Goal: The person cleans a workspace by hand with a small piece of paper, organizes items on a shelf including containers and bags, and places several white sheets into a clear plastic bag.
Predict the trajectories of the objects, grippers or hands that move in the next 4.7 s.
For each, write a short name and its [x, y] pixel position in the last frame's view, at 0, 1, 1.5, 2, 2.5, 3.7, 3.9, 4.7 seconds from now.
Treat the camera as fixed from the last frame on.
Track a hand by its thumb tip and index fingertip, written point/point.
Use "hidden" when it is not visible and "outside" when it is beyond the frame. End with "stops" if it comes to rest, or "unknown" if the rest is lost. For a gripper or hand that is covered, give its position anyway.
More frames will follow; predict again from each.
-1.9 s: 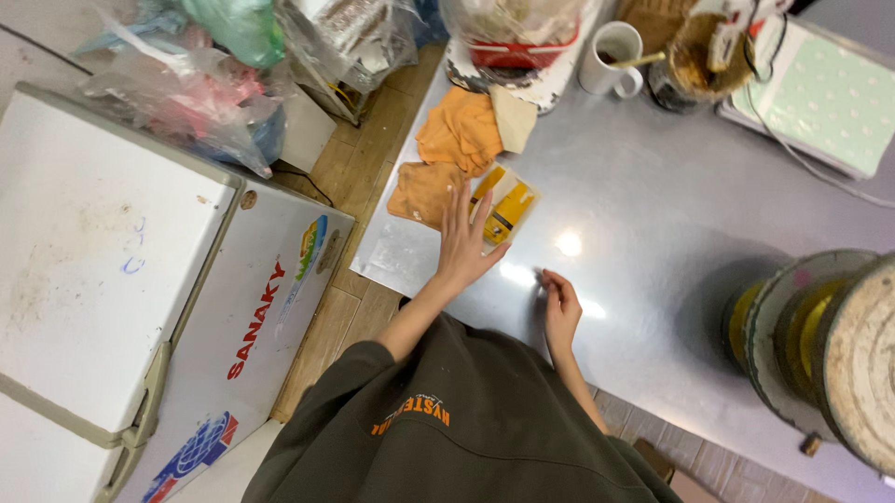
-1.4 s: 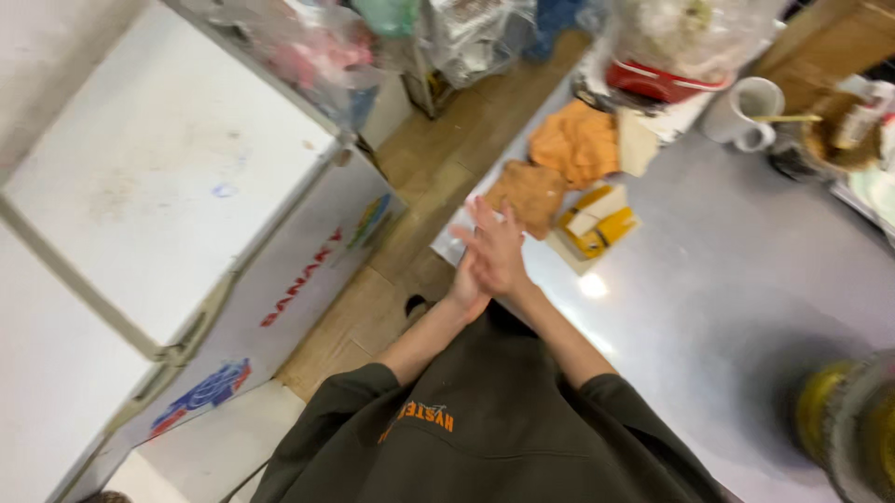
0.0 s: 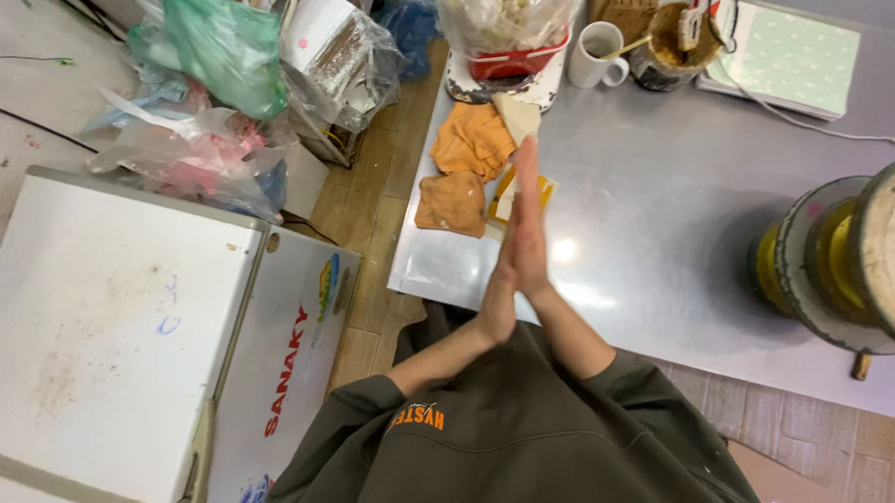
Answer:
left hand: [502, 269]/[518, 214] [432, 183]/[485, 131] [362, 205]/[450, 156] [265, 239]/[293, 177] [369, 258]/[397, 229] outside outside outside
right hand: [513, 224]/[510, 158] [671, 145]/[580, 121] [502, 150]/[492, 84] [338, 331]/[313, 301] [419, 255]/[406, 220] outside outside outside

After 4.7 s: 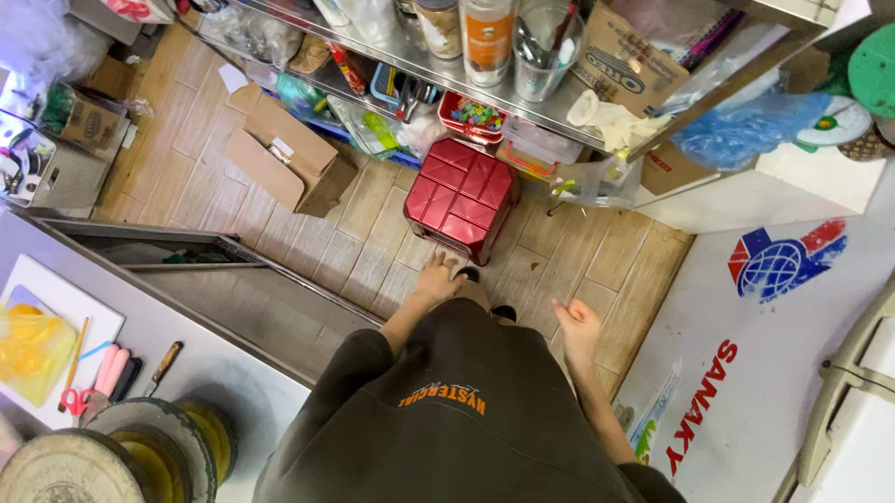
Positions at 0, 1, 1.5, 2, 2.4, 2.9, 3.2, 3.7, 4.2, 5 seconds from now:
clear plastic cup with paper slip: [371, 20] outside outside outside stops
clear plastic container with red handle: [540, 142] [540, 142] [540, 142] [540, 142] [540, 142] [540, 142] [540, 142] [540, 142] [582, 144] [565, 143]
left hand: [466, 278]/[456, 258] [382, 60]/[367, 40] [425, 61]/[421, 41] [375, 140]/[381, 142] [384, 133]/[391, 129] [457, 177]/[465, 172] [484, 204]/[488, 201] [539, 207]/[536, 203] [585, 97]/[588, 102] [540, 132]/[539, 136]
right hand: [557, 303]/[577, 323] [475, 235]/[477, 209] [466, 217]/[472, 203] [440, 159]/[441, 152] [423, 162]/[424, 157] [486, 228]/[488, 219] [515, 265]/[516, 257] [529, 312]/[530, 305] [523, 308]/[525, 303] [520, 303]/[519, 300]

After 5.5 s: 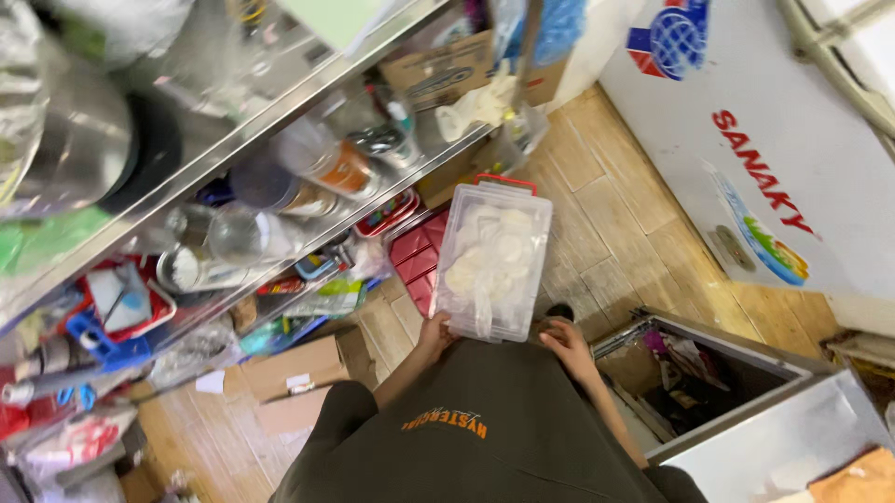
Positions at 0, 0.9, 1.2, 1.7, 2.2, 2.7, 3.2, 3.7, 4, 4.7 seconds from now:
clear plastic container with red handle: [492, 261] outside hidden hidden hidden hidden hidden hidden hidden hidden
flat cardboard box with yellow tape: [454, 175] [454, 175] [454, 175] [454, 175] [454, 175] [457, 203] [468, 207] [499, 225] [588, 251] outside
left hand: [450, 308]/[455, 308] [660, 248]/[641, 242] [643, 257]/[628, 247] [609, 248]/[598, 243] [454, 210]/[465, 211] [443, 184]/[451, 186] [474, 214]/[478, 215] [506, 261]/[508, 259] [580, 292]/[570, 294] [849, 116]/[838, 125]
right hand: [545, 331]/[548, 318] outside outside [784, 203]/[771, 196] [653, 243]/[647, 243] [588, 254]/[586, 250] [601, 260]/[595, 256] [650, 289]/[640, 292] [686, 257]/[668, 261] outside

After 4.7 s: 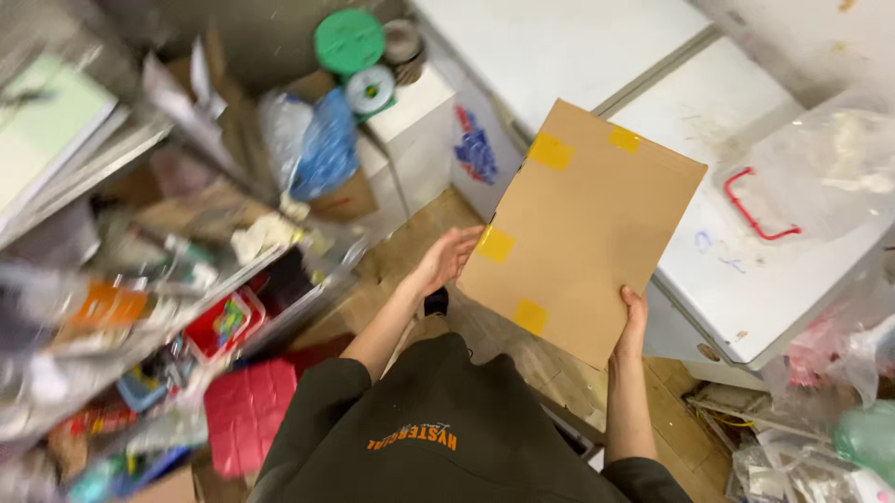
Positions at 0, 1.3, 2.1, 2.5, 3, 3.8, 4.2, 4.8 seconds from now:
flat cardboard box with yellow tape: [583, 231] [867, 65] outside outside stops
plastic-wrapped pack of cream sheets: hidden hidden [743, 175] [738, 204] [730, 168] [686, 26] [724, 142] [715, 103]
zip bag of white sheets with label: hidden hidden hidden hidden [776, 223] [761, 138] outside [817, 387]
left hand: [456, 230]/[484, 229] [755, 96]/[736, 89] [721, 154]/[736, 121] [733, 174]/[734, 161] [723, 133]/[722, 129] outside [714, 101]/[715, 97] [694, 102]/[726, 62]
right hand: [627, 289]/[621, 272] [771, 188]/[761, 187] [842, 326]/outside [728, 230]/[749, 252] [750, 216]/[757, 228] [768, 169]/[761, 172] outside [831, 444]/[834, 450]

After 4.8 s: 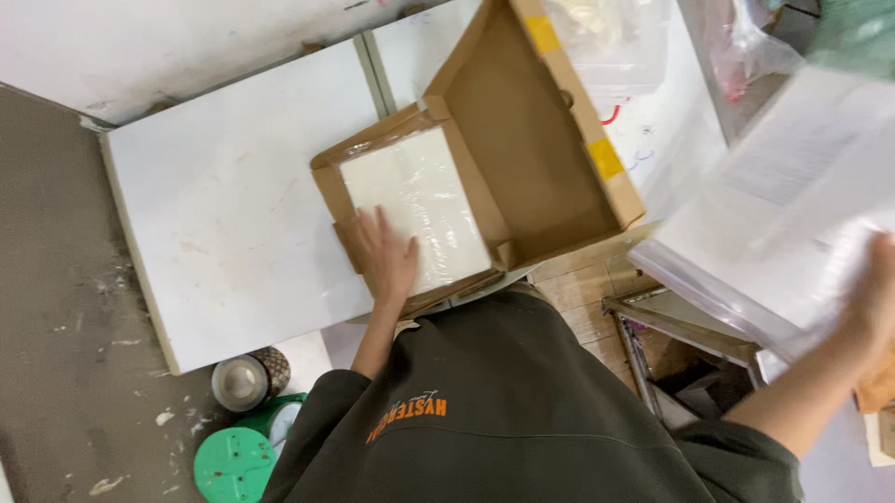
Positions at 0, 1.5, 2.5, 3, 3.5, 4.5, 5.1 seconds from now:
flat cardboard box with yellow tape: [475, 168] [389, 204] [400, 202] [397, 242] [363, 367] outside outside
plastic-wrapped pack of cream sheets: [415, 210] [404, 191] hidden hidden hidden hidden hidden
zip bag of white sheets with label: [783, 210] [643, 192] stops
left hand: [411, 240]/[376, 208] [399, 225]/[376, 192] [367, 243]/[351, 239] [370, 275]/[372, 271] [367, 469]/[376, 426] outside outside
right hand: [867, 233]/[878, 237] [474, 261]/[477, 173] [477, 219]/[486, 202] [469, 238]/[468, 224] [450, 335]/[439, 320] outside outside

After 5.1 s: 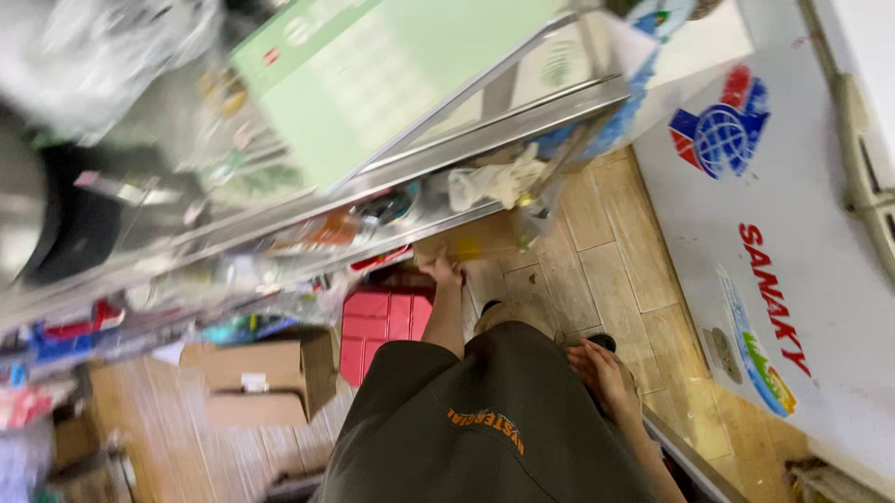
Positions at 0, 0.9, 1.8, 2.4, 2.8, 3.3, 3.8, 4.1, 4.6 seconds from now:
flat cardboard box with yellow tape: [468, 240] [536, 245] hidden hidden hidden hidden hidden hidden hidden
left hand: [446, 234]/[422, 240] [637, 315]/[621, 306] outside outside outside outside outside outside outside
right hand: [588, 343]/[577, 336] outside outside outside outside outside outside outside outside

